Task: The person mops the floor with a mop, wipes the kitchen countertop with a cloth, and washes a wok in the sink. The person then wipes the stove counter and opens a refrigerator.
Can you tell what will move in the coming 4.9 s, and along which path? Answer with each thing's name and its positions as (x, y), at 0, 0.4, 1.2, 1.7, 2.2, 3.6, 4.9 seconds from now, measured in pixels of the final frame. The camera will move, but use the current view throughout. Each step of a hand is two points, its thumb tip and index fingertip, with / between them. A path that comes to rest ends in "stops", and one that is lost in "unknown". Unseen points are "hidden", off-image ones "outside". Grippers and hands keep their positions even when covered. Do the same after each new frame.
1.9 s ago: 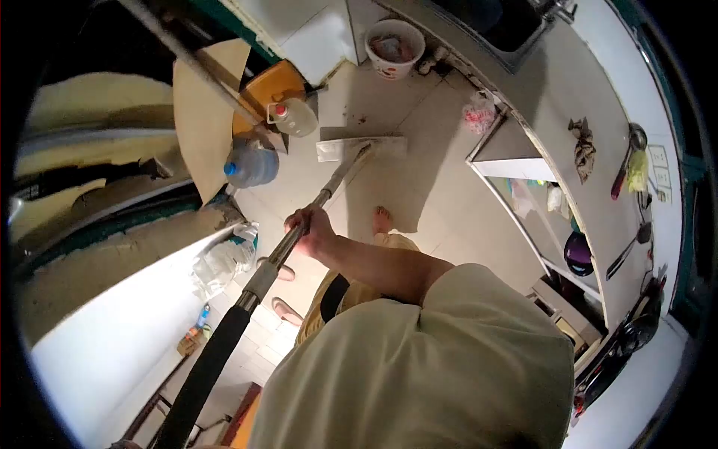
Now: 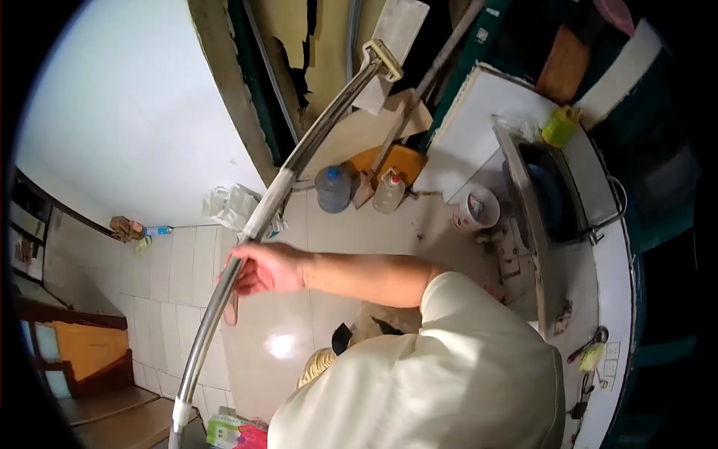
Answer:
flat mop with metal handle: (267, 209) (312, 124) (356, 71) (375, 61) (404, 39) hidden hidden
left hand: outside/(137, 444) (141, 357)/(131, 347) (269, 106)/(264, 106) (363, 58)/(354, 57) (408, 35)/(408, 36) (446, 15)/(445, 21) (356, 216)/(358, 214)
right hand: (239, 234)/(232, 253) (324, 100)/(315, 111) (375, 70)/(371, 70) (385, 61)/(386, 62) (412, 39)/(410, 38) (474, 159)/(469, 159) (418, 226)/(419, 224)

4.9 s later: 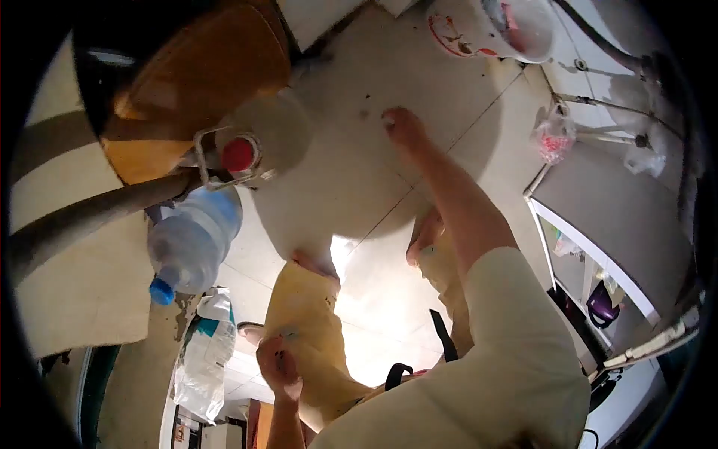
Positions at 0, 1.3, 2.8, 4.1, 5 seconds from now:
left hand: (287, 354)/(283, 344) (278, 308)/(277, 305) (284, 301)/(286, 294) (273, 307)/(274, 301) (276, 305)/(277, 301)
right hand: (386, 125)/(383, 113) (378, 122)/(378, 116) (403, 124)/(404, 112) (478, 22)/(477, 16) (381, 145)/(380, 139)

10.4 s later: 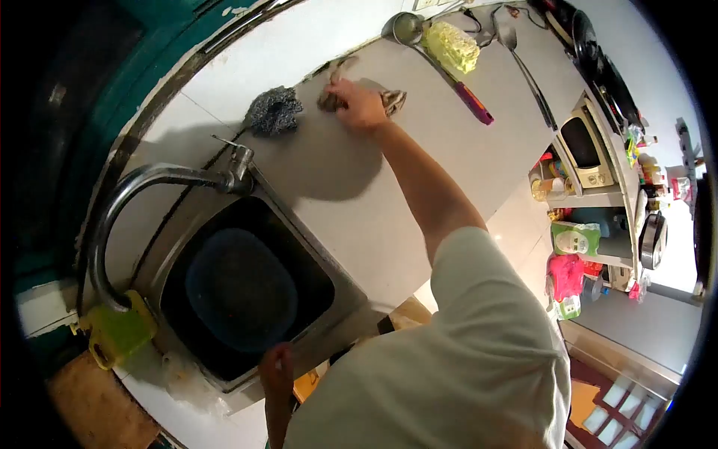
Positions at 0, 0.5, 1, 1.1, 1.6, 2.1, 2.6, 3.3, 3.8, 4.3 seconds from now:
stained beige cloth: (359, 99) (389, 191) (393, 200) (389, 199) (354, 232) (349, 320) (238, 363) (237, 300) (243, 291) (252, 295)
left hand: (287, 352)/(287, 348) (279, 351)/(278, 346) (288, 374)/(293, 370) (305, 378)/(313, 375) (384, 318)/(406, 317) (346, 331)/(356, 319) (259, 410)/(262, 398) (215, 301)/(227, 289) (216, 302)/(214, 291) (216, 308)/(226, 301)
right hand: (344, 108)/(336, 93) (407, 198)/(393, 180) (395, 227)/(382, 217) (392, 220)/(379, 213) (360, 251)/(349, 254) (352, 344)/(336, 343) (222, 368)/(214, 360) (234, 324)/(225, 310) (241, 281)/(231, 266) (251, 289)/(247, 279)

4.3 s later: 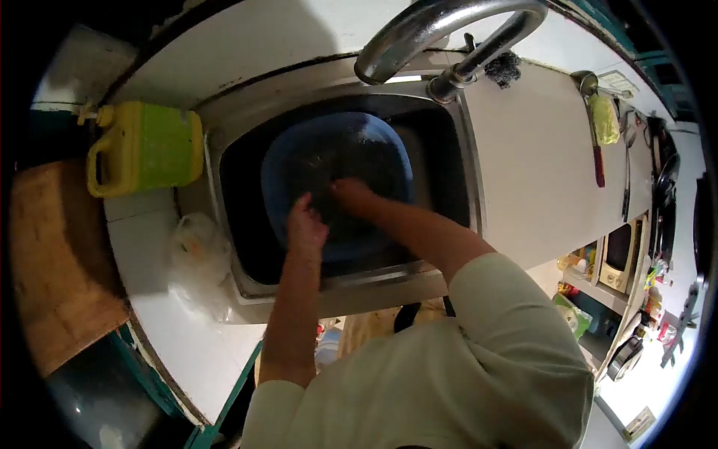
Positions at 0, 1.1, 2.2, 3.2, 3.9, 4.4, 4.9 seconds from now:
stained beige cloth: (328, 200) (318, 213) (335, 197) (613, 266) (480, 285) (291, 283) (506, 258)
left hand: (305, 190)/(313, 189) (342, 219)/(348, 213) (342, 202)/(338, 183) (602, 272)/(601, 253) (401, 362)/(401, 358) (351, 383)/(350, 379) (372, 355)/(373, 350)
right hand: (340, 192)/(339, 181) (317, 199)/(299, 174) (334, 186)/(336, 181) (637, 257)/(628, 246) (454, 301)/(447, 294) (285, 317)/(276, 307) (485, 287)/(480, 268)

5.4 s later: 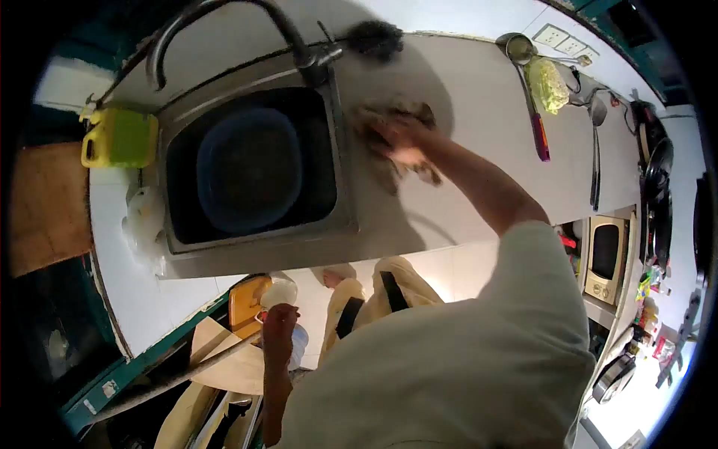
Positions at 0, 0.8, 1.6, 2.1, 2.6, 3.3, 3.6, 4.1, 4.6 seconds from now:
stained beige cloth: (401, 140) (500, 103) (415, 120) (411, 109) (404, 136) (501, 88) (447, 193) (210, 255) (255, 258)
steel wool scourer: (374, 40) (382, 37) (399, 6) (375, 23) (362, 43) stops
left hand: (292, 314)/(293, 310) (390, 58)/(383, 35) (399, 10)/(390, 2) (374, 33)/(360, 19) (366, 82)/(358, 51) (331, 237)/(322, 213) (316, 277)/(308, 255) (273, 374)/(259, 363) (273, 372)/(269, 362)
right hand: (373, 144)/(372, 124) (483, 80)/(497, 79) (394, 136)/(387, 127) (390, 128)/(386, 123) (388, 166)/(379, 158) (478, 94)/(484, 77) (424, 217)/(429, 200) (200, 281)/(195, 269) (260, 282)/(241, 265)

